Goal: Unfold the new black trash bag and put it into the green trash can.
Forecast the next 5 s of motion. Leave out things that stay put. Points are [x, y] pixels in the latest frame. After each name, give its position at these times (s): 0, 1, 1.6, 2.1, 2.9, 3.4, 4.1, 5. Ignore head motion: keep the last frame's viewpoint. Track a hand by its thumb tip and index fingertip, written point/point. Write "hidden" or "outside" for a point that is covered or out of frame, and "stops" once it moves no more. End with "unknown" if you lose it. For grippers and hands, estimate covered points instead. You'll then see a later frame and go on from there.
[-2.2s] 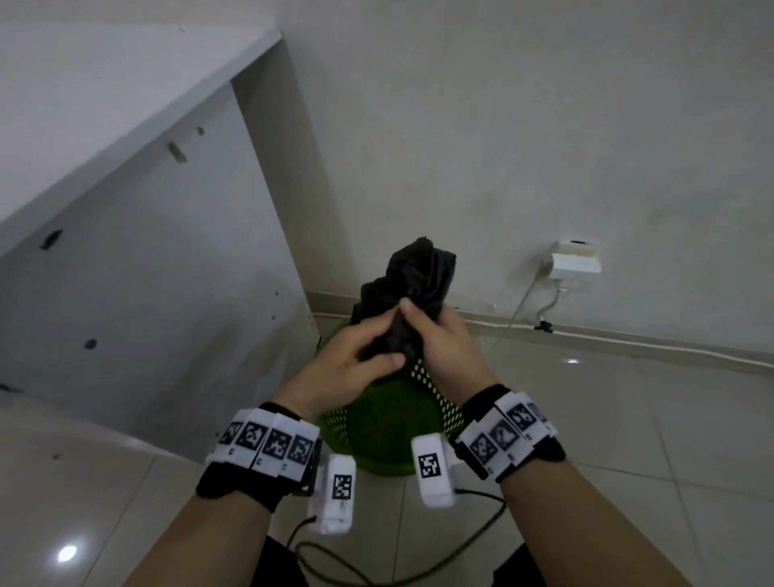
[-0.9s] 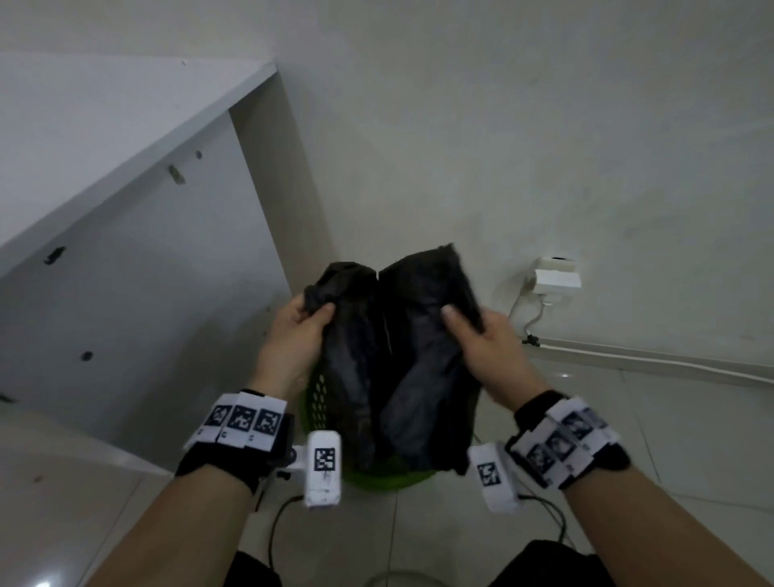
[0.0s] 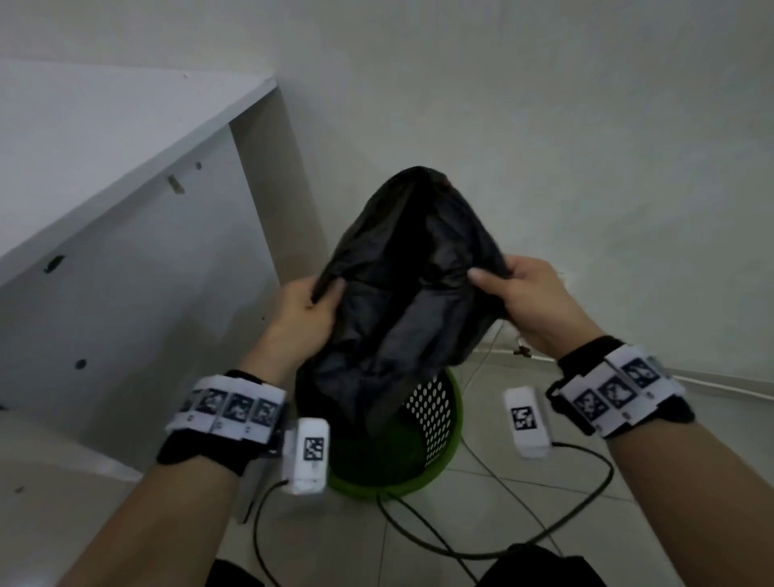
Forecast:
black trash bag: [397, 297] [444, 304] [321, 368] [379, 371] [394, 423] [383, 425] [405, 439] [391, 421]
left hand: [348, 277]/[338, 307] [378, 232]/[405, 215] [312, 264]/[346, 256] [324, 296]/[337, 290] [360, 332]/[363, 350] [269, 373]/[269, 400] [332, 377]/[332, 381] [317, 345]/[308, 357]
right hand: [472, 276]/[466, 270] [508, 219]/[482, 220] [372, 387]/[371, 398] [458, 323]/[451, 326] [421, 359]/[440, 372] [525, 444]/[516, 441] [461, 367]/[460, 366] [447, 377]/[441, 385]

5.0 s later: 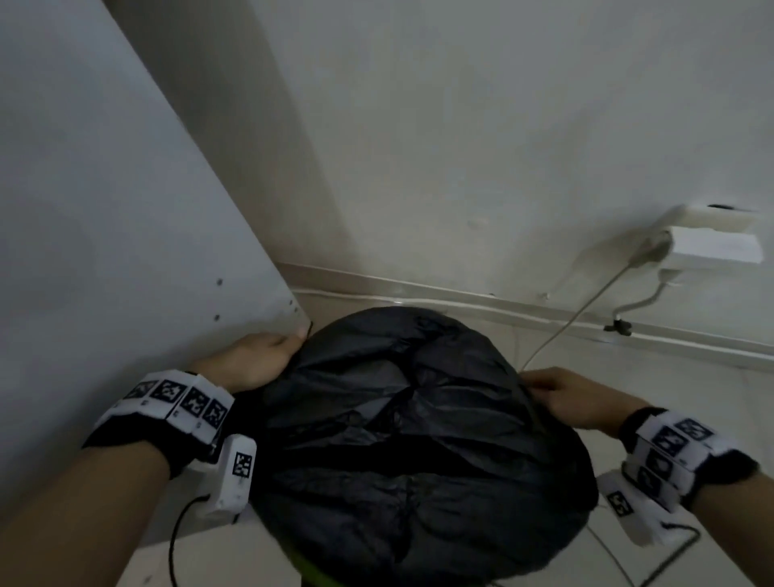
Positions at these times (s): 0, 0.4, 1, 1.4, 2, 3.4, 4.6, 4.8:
black trash bag: [414, 445] [393, 451] [386, 454] [362, 511] [482, 527] outside [375, 458] [366, 445]
green perforated trash can: [405, 460] [405, 460] [405, 460] [405, 460] outside outside [369, 539] [364, 512]
left hand: [304, 324]/[298, 334] [276, 460]/[262, 464] [264, 516]/[246, 492] [301, 487]/[295, 462] [290, 574]/[310, 537] [335, 581]/outside [234, 485]/[262, 464] [264, 474]/[268, 455]
right hand: [507, 383]/[496, 393] [482, 577]/[471, 491] outside [449, 579]/[434, 538] [378, 494]/[384, 439] [445, 548]/[450, 523] [521, 489]/[534, 466] [511, 408]/[509, 423]

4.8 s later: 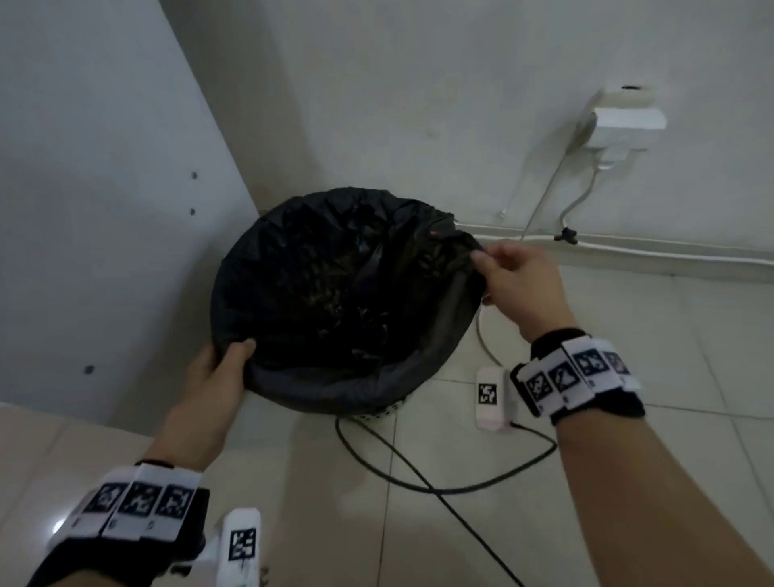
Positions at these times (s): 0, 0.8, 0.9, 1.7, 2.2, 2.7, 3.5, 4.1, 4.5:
black trash bag: [347, 299] [349, 314] [346, 315] [350, 291] [348, 289] [348, 287] [355, 294] [358, 279] [362, 282]
left hand: [250, 337]/[252, 327] [236, 315]/[281, 327] [234, 316]/[287, 324] [357, 393]/[368, 399] [362, 386]/[370, 392] [380, 388]/[388, 389] [398, 396]/[408, 401] [373, 381]/[379, 377] [396, 384]/[402, 377]
right hand: [475, 252]/[474, 262] [410, 395]/[439, 327] [360, 415]/[402, 345] [373, 388]/[364, 374] [387, 406]/[393, 409] [395, 406]/[409, 381] [404, 405]/[392, 401] [396, 389]/[383, 392] [404, 390]/[404, 397]

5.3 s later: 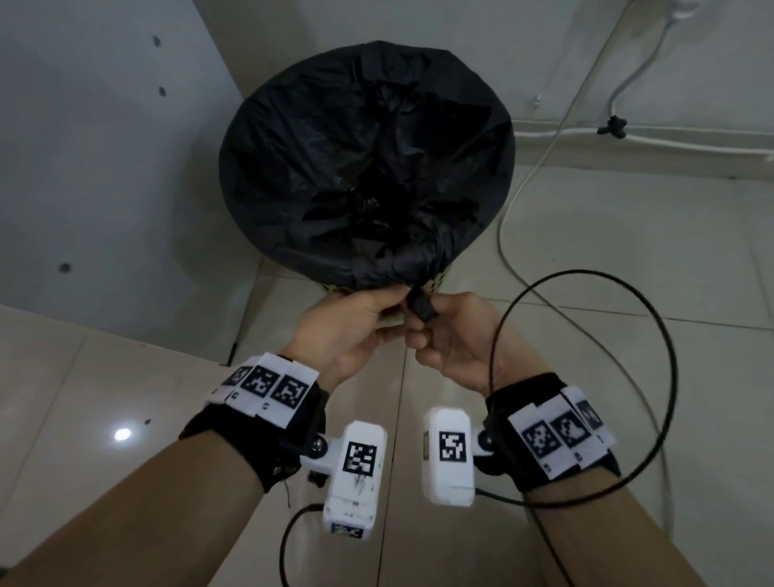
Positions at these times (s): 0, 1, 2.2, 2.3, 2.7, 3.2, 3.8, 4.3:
black trash bag: [368, 169] [367, 167] [370, 169] [370, 171] [365, 162] [370, 163] [369, 161] [369, 152]
left hand: [406, 288]/[415, 286] [403, 280]/[402, 277] [412, 294]/[422, 288] [416, 292]/[423, 289] [410, 283]/[420, 274] [379, 239]/[417, 280] [394, 244]/[414, 264] [399, 241]/[412, 256]
right hand: [420, 306]/[405, 308] [420, 291]/[416, 305] [439, 275]/[426, 299] [437, 273]/[433, 287] [411, 283]/[415, 268] [422, 279]/[413, 280] [424, 273]/[426, 256] [429, 237]/[427, 238]

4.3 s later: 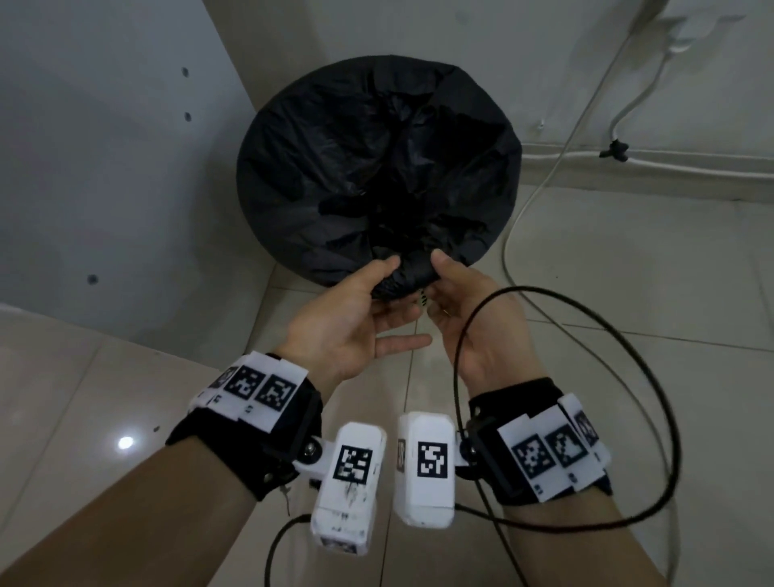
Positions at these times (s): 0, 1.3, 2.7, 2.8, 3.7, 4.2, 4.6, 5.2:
black trash bag: [379, 176] [361, 165] [398, 169] [399, 170] [407, 165] [411, 163] [412, 158] [415, 165]
green perforated trash can: [380, 203] [369, 234] [402, 239] [403, 240] [411, 238] [408, 238] [404, 236] [412, 243]
left hand: [405, 259]/[417, 273] [322, 236]/[324, 241] [296, 195]/[285, 174] [296, 196]/[284, 182] [310, 208]/[308, 191] [322, 200]/[314, 182] [328, 201]/[324, 198] [316, 195]/[317, 193]
right hand: [434, 256]/[432, 256] [438, 211]/[425, 214] [486, 210]/[480, 210] [500, 193]/[488, 206] [493, 232]/[493, 219] [459, 228]/[440, 228] [472, 222]/[448, 222] [525, 200]/[502, 218]

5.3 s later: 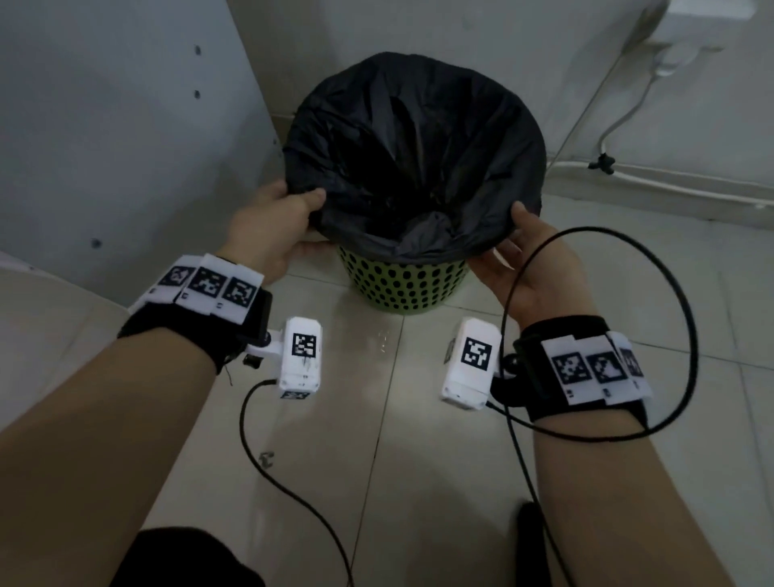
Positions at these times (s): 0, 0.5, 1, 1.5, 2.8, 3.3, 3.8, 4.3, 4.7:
left hand: [322, 189]/[324, 185] [335, 197]/[333, 181] [334, 201]/[326, 178] [351, 188]/[327, 170] [327, 192]/[317, 168] [336, 183]/[328, 174] [331, 188]/[324, 179] [323, 173]/[315, 162] [322, 185]/[318, 186]
right hand: [506, 206]/[494, 209] [506, 191]/[486, 200] [501, 208]/[482, 222] [498, 209]/[490, 214] [524, 202]/[498, 215] [514, 209]/[499, 209] [450, 219]/[423, 238] [486, 201]/[480, 208] [460, 216]/[451, 233]

